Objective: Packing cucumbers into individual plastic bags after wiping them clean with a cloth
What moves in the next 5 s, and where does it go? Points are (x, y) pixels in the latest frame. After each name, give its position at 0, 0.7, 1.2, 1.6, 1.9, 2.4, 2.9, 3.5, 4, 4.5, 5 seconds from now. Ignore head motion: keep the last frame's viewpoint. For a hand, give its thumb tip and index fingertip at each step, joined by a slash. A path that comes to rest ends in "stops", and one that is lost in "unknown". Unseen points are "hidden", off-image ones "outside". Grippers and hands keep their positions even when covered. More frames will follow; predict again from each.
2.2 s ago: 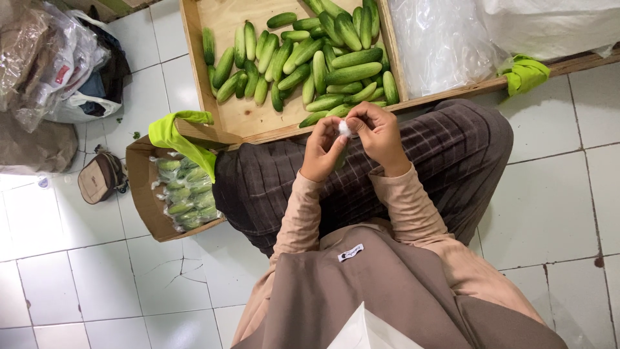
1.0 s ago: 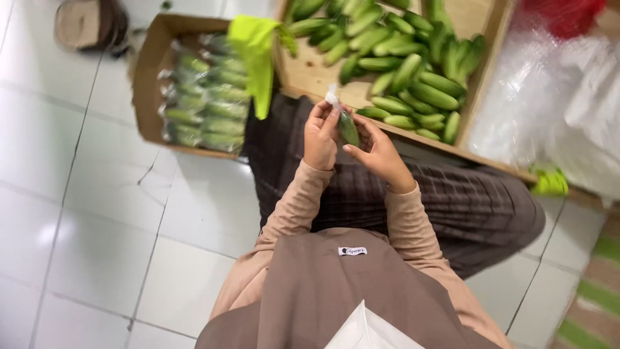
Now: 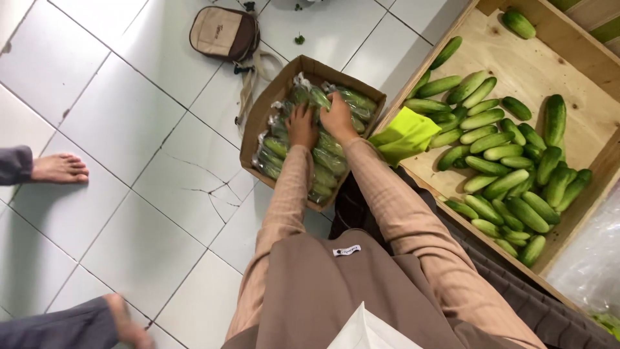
cucumber in knotted plastic bag: (319, 98) (306, 97) stops
lime green cloth: (403, 136) (403, 136) (411, 135) (397, 142) (467, 203) (472, 248) (472, 248) (485, 252) (524, 260) (484, 242) (476, 236)
green cucumber: (451, 157) (451, 157) (451, 157) (451, 157) (451, 157) (451, 157) (451, 157) (468, 162) (482, 220) (490, 237) (501, 244)
left hand: (313, 122)/(314, 108) (310, 122)/(310, 118) (306, 122)/(306, 114) (336, 132)/(341, 124) (425, 176)/(436, 174) (446, 166)/(443, 161) (444, 168)/(436, 149) (459, 174)/(450, 171) (468, 235)/(480, 221) (478, 244)/(495, 228) (483, 244)/(494, 237)
right hand: (322, 107)/(328, 97) (315, 134)/(311, 106) (355, 137)/(350, 125) (410, 153)/(414, 151) (512, 217)/(516, 221) (499, 246)/(507, 250) (489, 249)/(494, 260) (516, 262)/(514, 266) (537, 289)/(543, 283) (491, 249)/(527, 240) (505, 250)/(514, 236)

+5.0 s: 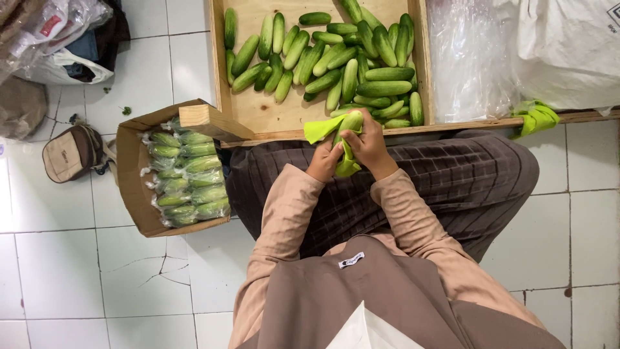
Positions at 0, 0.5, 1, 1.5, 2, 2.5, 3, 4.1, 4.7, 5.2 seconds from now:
lime green cloth: (334, 138) (339, 168) (344, 150) (353, 138) (341, 117) (317, 147) (387, 102) (350, 127) (354, 133) (354, 137)
green cucumber: (348, 129) (350, 146) (344, 126) (322, 126) (324, 132) (325, 117) (327, 125) (351, 125) (352, 131) (365, 116)
left hand: (341, 140)/(347, 127) (338, 155)/(343, 153) (344, 135)/(336, 121) (327, 134)/(312, 131) (331, 136)/(312, 128) (318, 139)/(313, 133) (328, 135)/(324, 134) (343, 130)/(351, 150) (341, 136)/(352, 142) (326, 130)/(329, 144)
right hand: (341, 133)/(347, 116) (339, 166)/(337, 143) (358, 121)/(361, 102) (380, 124)/(370, 111) (334, 135)/(331, 119) (330, 156)/(319, 156) (418, 102)/(400, 93) (366, 115)/(355, 112) (374, 113)/(356, 130) (375, 115)/(360, 111)

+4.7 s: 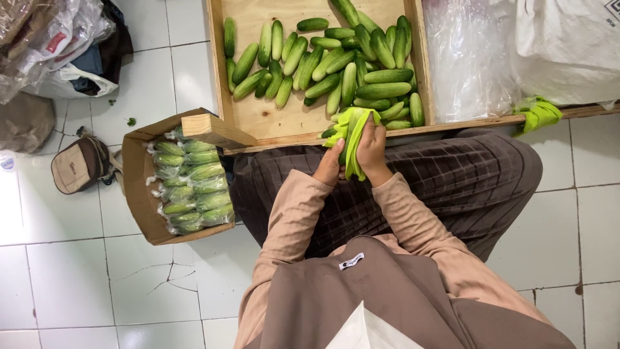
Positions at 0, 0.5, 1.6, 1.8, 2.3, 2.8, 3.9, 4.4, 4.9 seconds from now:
lime green cloth: (353, 136) (353, 140) (336, 158) (339, 152) (338, 143) (353, 132) (348, 130) (332, 126) (328, 134)
green cucumber: (351, 134) (363, 119) (318, 132) (320, 134) (314, 132) (323, 140) (339, 134) (326, 130) (321, 134)
left hand: (341, 139)/(352, 145) (325, 134)/(328, 148) (317, 133)/(307, 119) (324, 135)/(310, 123) (302, 129)/(297, 126) (327, 139)/(315, 125) (333, 133)/(333, 128) (312, 130)/(320, 124) (303, 134)/(304, 117)
right hand: (372, 116)/(355, 133) (373, 118)/(358, 114) (322, 137)/(323, 140) (343, 131)/(338, 148) (345, 132)/(340, 146) (367, 126)/(355, 135) (356, 110)/(344, 123) (319, 137)/(320, 129) (324, 130)/(325, 149)

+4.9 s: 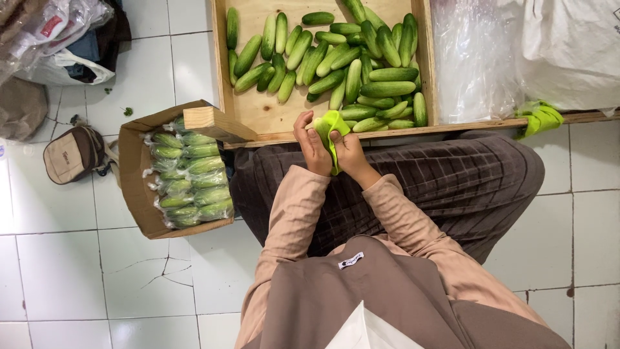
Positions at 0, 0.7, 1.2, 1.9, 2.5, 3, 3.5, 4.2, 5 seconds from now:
lime green cloth: (332, 131) (326, 147) (320, 149) (279, 107) (217, 124) stops
green cucumber: (326, 131) (309, 137) (296, 143) (265, 159) (182, 140) (255, 135) (392, 118) (427, 122) (474, 117)
left hand: (309, 130)/(310, 113) (305, 130)/(310, 124) (292, 139)/(293, 133) (273, 147)/(262, 141) (190, 122)/(184, 135) (269, 119)/(264, 125) (386, 89)/(397, 93) (439, 103)/(438, 85) (438, 95)/(429, 69)
right hand: (330, 127)/(330, 146) (314, 144)/(313, 132) (313, 145)/(309, 139) (276, 121)/(258, 114) (201, 101)/(198, 91) (277, 129)/(266, 126) (393, 123)/(389, 125) (432, 128)/(425, 130) (469, 119)/(470, 118)

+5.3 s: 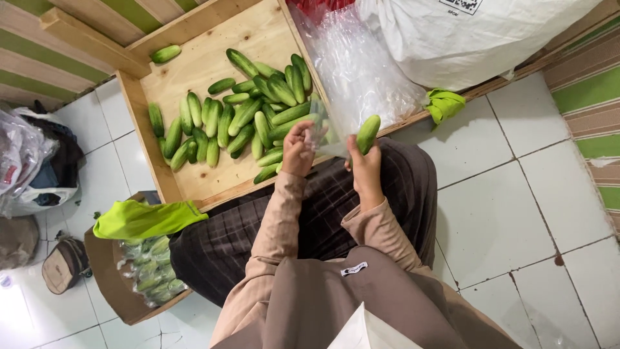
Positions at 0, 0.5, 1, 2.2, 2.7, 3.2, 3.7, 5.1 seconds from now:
green cucumber: (367, 134) (338, 154) (298, 165) (256, 200) (263, 196) (251, 217) (248, 223) (278, 242)
clear plastic bag: (325, 134) (306, 156) (257, 172) (244, 192) (259, 201) (248, 210) (243, 215) (270, 214)
left hand: (310, 148)/(312, 120) (282, 173)/(293, 149) (267, 180)/(260, 179) (251, 198)/(239, 196) (262, 203)/(267, 183) (240, 195)/(256, 196) (236, 216)/(262, 204) (254, 207)/(278, 217)
right hand: (352, 136)/(357, 135) (311, 164)/(323, 154) (303, 170)/(300, 153) (259, 204)/(253, 188) (255, 207)/(248, 194) (232, 216)/(235, 219) (223, 219)/(230, 220) (250, 191)/(244, 182)

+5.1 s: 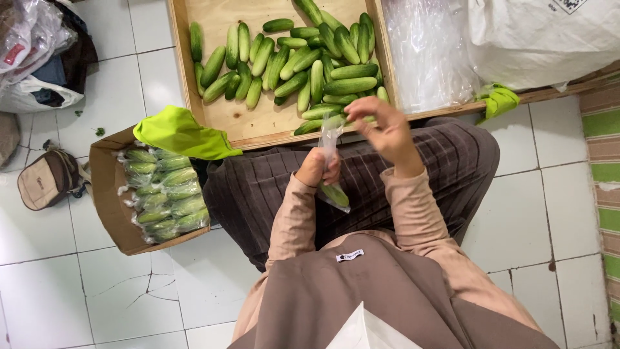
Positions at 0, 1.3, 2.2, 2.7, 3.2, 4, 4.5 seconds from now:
green cucumber: (332, 193) (334, 180) (332, 184) (335, 188) (336, 189) (334, 190) (332, 192)
left hand: (320, 151)/(333, 169) (344, 149)/(336, 165) (351, 157)/(340, 168) (345, 150)/(338, 171) (353, 159)/(342, 172) stops
right hand: (351, 123)/(350, 112) (358, 114)/(349, 110) (344, 137)/(351, 136) (331, 147)/(336, 141) (341, 128)/(347, 134) (347, 134)/(347, 120) (342, 145)/(352, 138)

